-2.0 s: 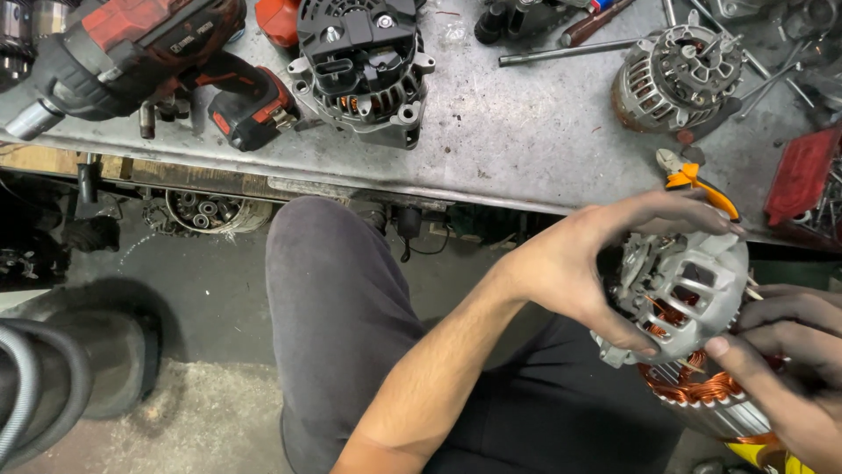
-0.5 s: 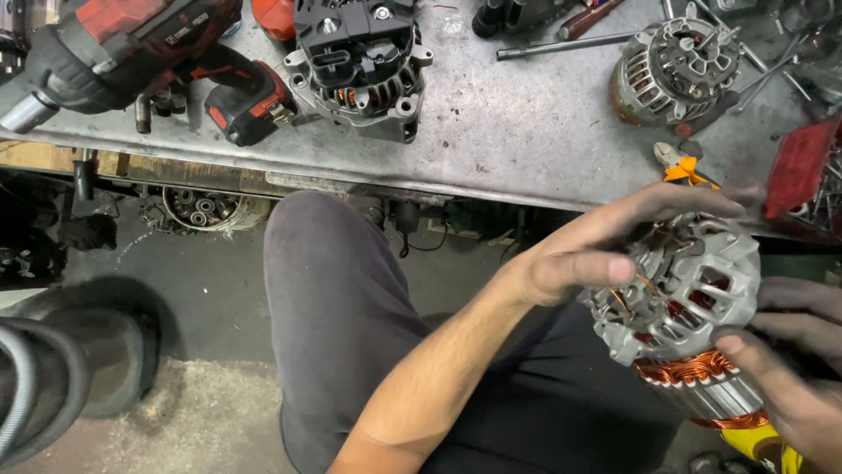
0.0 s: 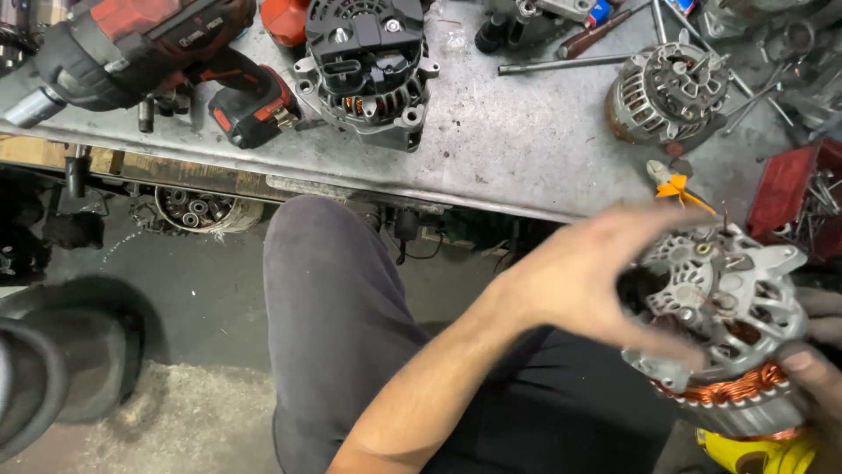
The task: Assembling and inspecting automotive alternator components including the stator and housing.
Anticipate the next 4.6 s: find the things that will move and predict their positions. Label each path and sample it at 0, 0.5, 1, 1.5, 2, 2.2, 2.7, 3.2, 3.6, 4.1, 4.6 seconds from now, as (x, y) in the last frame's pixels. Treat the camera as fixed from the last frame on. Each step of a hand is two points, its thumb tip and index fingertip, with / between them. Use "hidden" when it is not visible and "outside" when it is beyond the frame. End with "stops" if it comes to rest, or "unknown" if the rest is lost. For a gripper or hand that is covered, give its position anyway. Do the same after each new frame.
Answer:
silver slotted alternator housing: (713, 300) (736, 326) (730, 338) (726, 346) (726, 343) (726, 340) (726, 346) (716, 350) (717, 353) (708, 354) (696, 345)
stator with copper windings: (719, 397) (748, 409) (710, 425) (702, 427) (712, 428) (714, 428) (707, 430) (704, 430) (701, 432) (699, 430) (705, 423)
left hand: (699, 336)/(704, 213) (683, 411)/(731, 256) (664, 402)/(745, 231) (636, 397)/(779, 277) (638, 390)/(754, 284) (645, 388)/(755, 285) (636, 389)/(750, 295) (624, 395)/(761, 307) (631, 399)/(756, 305) (619, 403)/(754, 305) (612, 387)/(730, 286)

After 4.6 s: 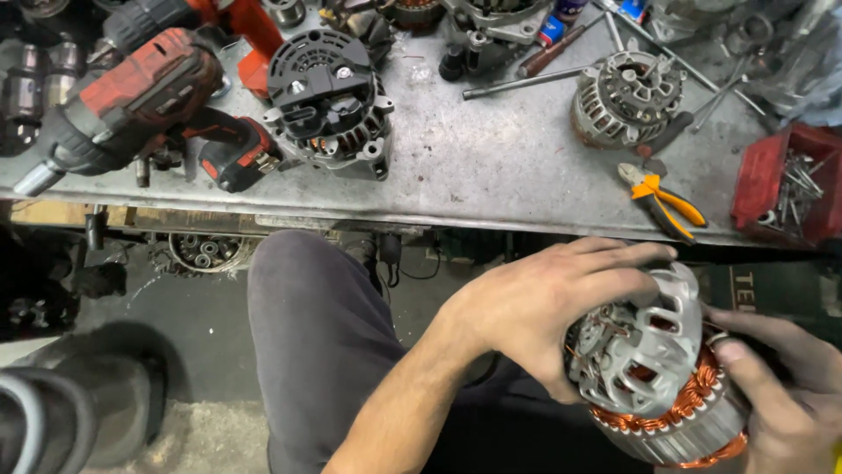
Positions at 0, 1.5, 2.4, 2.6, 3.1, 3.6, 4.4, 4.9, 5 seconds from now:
silver slotted alternator housing: (638, 341) (643, 348) (641, 350) (645, 353) (639, 349) (635, 350) (649, 359) (645, 360) (652, 364)
stator with copper windings: (676, 419) (682, 426) (678, 426) (677, 428) (667, 423) (659, 425) (674, 440) (667, 437) (674, 440)
left hand: (568, 390)/(660, 280) (564, 405)/(673, 290) (563, 405)/(673, 296) (565, 405)/(681, 296) (560, 401)/(662, 290) (556, 399)/(663, 290) (562, 408)/(685, 292) (562, 415)/(686, 297) (568, 417)/(692, 299)
right hand: (717, 351)/(723, 322) (732, 343)/(715, 324) (712, 356)/(710, 327) (664, 430)/(707, 325) (659, 427)/(713, 342) (657, 425)/(692, 354) (705, 361)/(701, 337) (704, 355)/(698, 337) (704, 341)/(698, 324)

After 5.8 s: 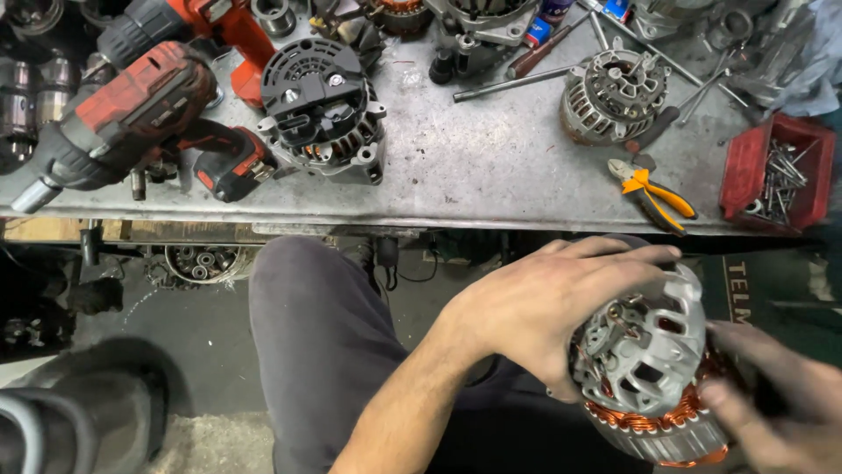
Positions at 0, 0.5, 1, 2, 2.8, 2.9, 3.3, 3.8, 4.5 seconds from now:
silver slotted alternator housing: (642, 342) (655, 349) (659, 359) (673, 363) (656, 358) (654, 359) (626, 359) (646, 359) (629, 362)
stator with copper windings: (668, 421) (666, 422) (658, 426) (655, 434) (657, 418) (643, 415) (627, 405) (683, 404) (685, 417)
left hand: (561, 398)/(674, 277) (567, 402)/(686, 292) (568, 407)/(698, 304) (577, 412)/(721, 312) (569, 405)/(700, 301) (565, 407)/(691, 298) (555, 415)/(643, 258) (585, 431)/(679, 269) (566, 420)/(687, 287)
right hand: (705, 363)/(711, 325) (710, 342)/(682, 314) (697, 346)/(683, 318) (696, 377)/(701, 337) outside/(781, 443) outside/(737, 468) (699, 378)/(679, 348) (728, 433)/(743, 408) (731, 438)/(738, 411)

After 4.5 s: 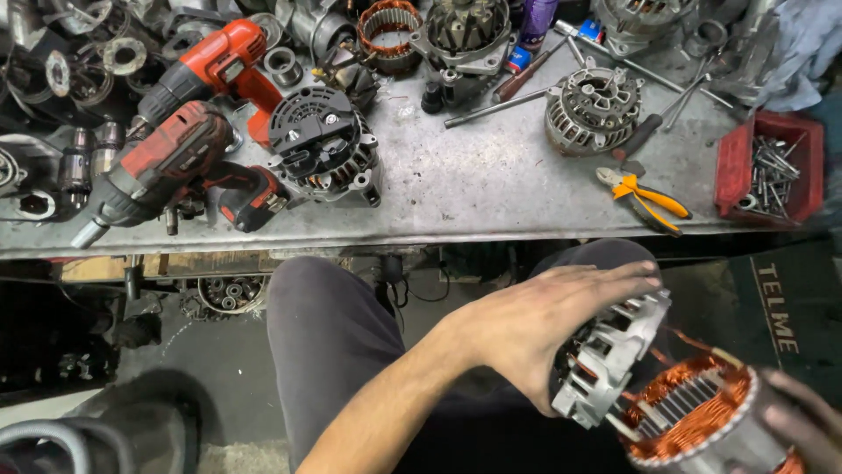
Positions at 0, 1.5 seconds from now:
silver slotted alternator housing: (609, 355) (576, 350)
stator with copper windings: (704, 424) (630, 415)
left hand: (556, 416)/(655, 281) (530, 410)/(620, 316)
right hand: (755, 446)/(757, 415) (613, 387)/(629, 372)

